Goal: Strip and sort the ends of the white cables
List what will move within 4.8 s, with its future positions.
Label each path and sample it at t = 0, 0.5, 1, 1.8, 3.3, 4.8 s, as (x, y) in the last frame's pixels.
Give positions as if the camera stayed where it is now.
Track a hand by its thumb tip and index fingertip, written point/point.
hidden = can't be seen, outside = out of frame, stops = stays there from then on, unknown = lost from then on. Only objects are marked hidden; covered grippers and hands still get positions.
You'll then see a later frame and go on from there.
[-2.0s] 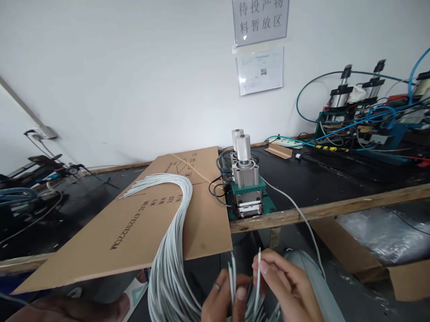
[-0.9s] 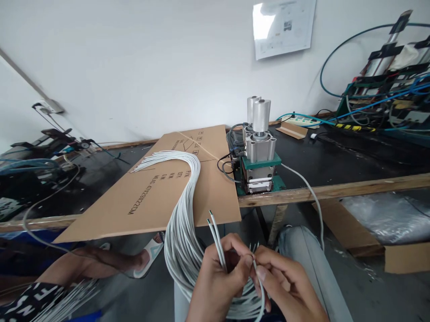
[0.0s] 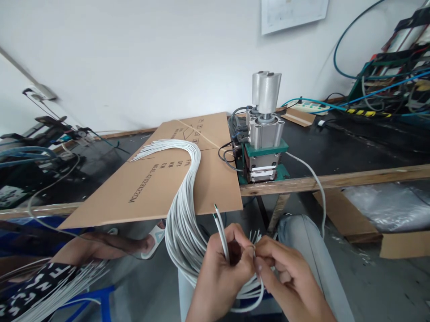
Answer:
white cable: (261, 288) (257, 290) (254, 286) (248, 283) (250, 288) (249, 283)
white cable: (220, 233) (220, 232) (219, 239) (212, 254) (214, 238) (221, 235)
white cable: (222, 225) (222, 225) (221, 232) (214, 246) (218, 231) (227, 228)
left hand: (256, 247)/(247, 259) (253, 250)/(245, 259) (254, 250)/(246, 263) (245, 244)/(242, 263) (248, 256)/(242, 260) (249, 246)/(243, 255)
right hand: (255, 256)/(256, 279) (251, 258)/(253, 278) (248, 257)/(254, 282) (248, 255)/(245, 275) (247, 261)/(249, 283) (247, 253)/(249, 277)

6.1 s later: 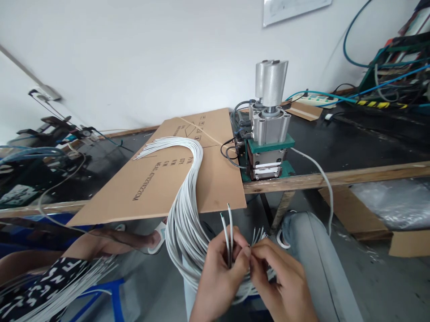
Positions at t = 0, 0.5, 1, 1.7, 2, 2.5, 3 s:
left hand: (252, 247)/(246, 256) (254, 245)/(248, 255) (252, 244)/(249, 255) (252, 258)/(242, 264) (252, 258)/(242, 264) (251, 259)/(242, 264) (250, 250)/(243, 258)
right hand: (252, 257)/(249, 270) (253, 257)/(252, 274) (256, 257)/(256, 275) (254, 261)/(255, 284) (253, 263)/(255, 285) (250, 261)/(255, 280) (252, 259)/(258, 279)

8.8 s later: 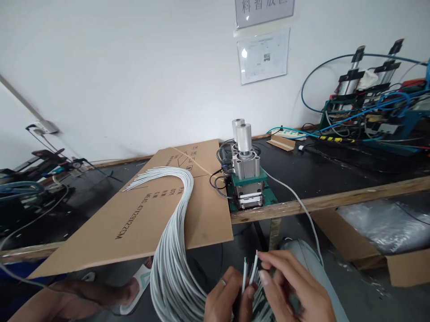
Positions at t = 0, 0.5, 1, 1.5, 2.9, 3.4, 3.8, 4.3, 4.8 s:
white cable: hidden (249, 292) (247, 307) (245, 309) (243, 317) (242, 315) stops
white cable: hidden (217, 269) (213, 269) (209, 274) (207, 277) (207, 280) (209, 282) (209, 276) (210, 274)

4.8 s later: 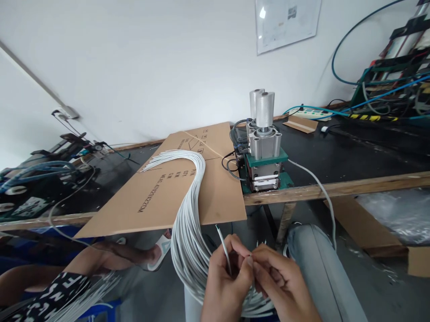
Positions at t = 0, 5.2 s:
white cable: (224, 248) (263, 251)
right hand: (251, 261)/(245, 279) (267, 250)/(260, 256)

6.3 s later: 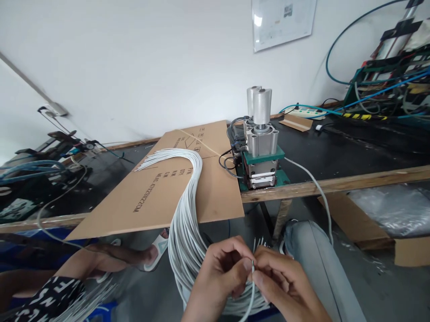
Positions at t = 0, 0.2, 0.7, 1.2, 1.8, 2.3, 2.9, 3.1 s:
white cable: (253, 291) (252, 288) (250, 293) (252, 299) (250, 302) (248, 283) (251, 295) (251, 301)
left hand: (253, 261)/(254, 269) (252, 261)/(250, 270) (253, 262)/(241, 274) (257, 274)/(244, 280) (251, 273)/(244, 286) (245, 266)/(243, 285) (249, 280)/(246, 293) (251, 288)/(244, 296)
right hand: (253, 267)/(259, 297) (251, 269)/(259, 295) (249, 273)/(257, 296) (249, 276)/(260, 302) (249, 281)/(258, 309) (249, 281)/(247, 301) (249, 289)/(249, 311) (248, 292)/(250, 315)

